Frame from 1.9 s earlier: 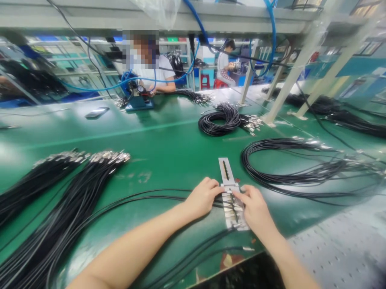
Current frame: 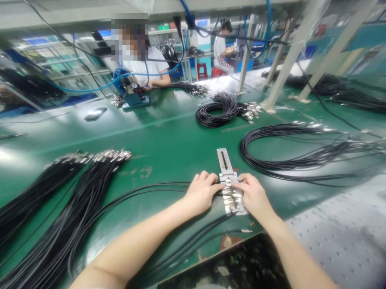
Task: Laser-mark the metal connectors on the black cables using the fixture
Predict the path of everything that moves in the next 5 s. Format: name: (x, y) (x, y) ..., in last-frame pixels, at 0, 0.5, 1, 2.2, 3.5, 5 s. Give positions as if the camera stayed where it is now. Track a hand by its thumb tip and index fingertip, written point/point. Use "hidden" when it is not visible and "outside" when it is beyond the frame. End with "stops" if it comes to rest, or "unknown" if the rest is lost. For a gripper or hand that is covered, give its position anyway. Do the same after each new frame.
small bunch of black cables with metal connectors: (166, 187) (165, 187) (169, 186) (169, 188) (175, 187) (179, 188)
left hand: (215, 188)/(225, 186) (216, 190)/(214, 191) (215, 189)/(220, 189) (216, 195)/(216, 197) (230, 215)/(229, 201) (241, 243)/(233, 231)
right hand: (244, 187)/(231, 185) (253, 192)/(239, 186) (251, 197)/(232, 189) (255, 198)/(237, 191) (254, 197)/(240, 196) (261, 198)/(247, 197)

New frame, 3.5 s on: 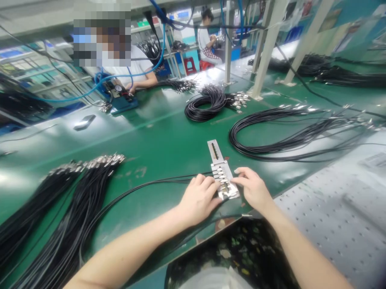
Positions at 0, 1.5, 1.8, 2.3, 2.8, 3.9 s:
left hand: (222, 199)/(220, 187) (233, 220)/(225, 212) (224, 207)/(219, 209) (211, 193)/(209, 199) (217, 195)/(224, 190) (209, 185)/(212, 190)
right hand: (243, 179)/(231, 181) (249, 179)/(236, 180) (250, 179)/(238, 179) (248, 180)/(236, 181) (241, 186)/(228, 188) (238, 186)/(225, 177)

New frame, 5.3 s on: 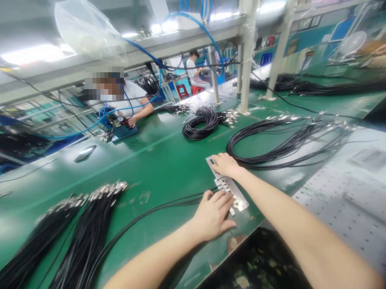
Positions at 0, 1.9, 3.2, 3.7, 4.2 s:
metal fixture with slotted hinged lid: (232, 193) (360, 228) (379, 234) (377, 234) (368, 231)
small bunch of black cables with metal connectors: (175, 204) (233, 198) (359, 271) (358, 269) (345, 264)
left hand: (239, 226)/(236, 199) (332, 217)/(338, 217) (346, 220)/(341, 222) (349, 222)/(344, 223) (354, 226)/(343, 219)
right hand: (214, 163)/(213, 160) outside unknown

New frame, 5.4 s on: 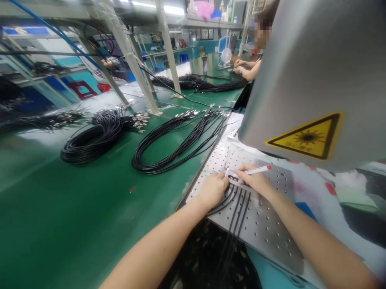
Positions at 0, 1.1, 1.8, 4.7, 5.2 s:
small bunch of black cables with metal connectors: (232, 211) (232, 213) (226, 217) (231, 206) (231, 206)
white marker pen with red ends: (257, 170) (280, 183) (305, 196) (296, 194) (296, 194)
right hand: (236, 171)/(240, 177) (257, 182)/(265, 192) (304, 186)/(302, 176) (320, 211)/(317, 210) (320, 212)/(317, 211)

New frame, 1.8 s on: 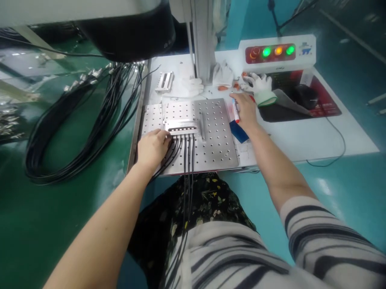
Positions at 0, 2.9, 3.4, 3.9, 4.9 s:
small bunch of black cables with metal connectors: (182, 162) (183, 152) (183, 152) (183, 152) (170, 160)
white marker pen with red ends: (235, 111) (227, 112) stops
right hand: (232, 102)/(228, 94) (244, 116)/(243, 117) (244, 116)/(243, 118) (243, 115)/(241, 115) (200, 127)/(196, 118)

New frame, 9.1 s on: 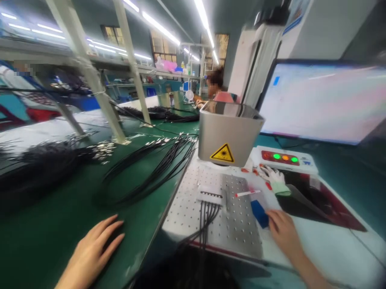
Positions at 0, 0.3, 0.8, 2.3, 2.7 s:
metal fixture with slotted hinged lid: (211, 196) (211, 196) (211, 196) (81, 284) outside
white marker pen with red ends: (247, 193) (246, 194) (262, 206) hidden hidden
left hand: (120, 237)/(123, 224) (122, 235)/(123, 223) (147, 217)/(149, 210) outside outside
right hand: (271, 220)/(264, 214) (254, 200)/(245, 192) (254, 196)/(250, 197) outside (28, 282)/(21, 282)

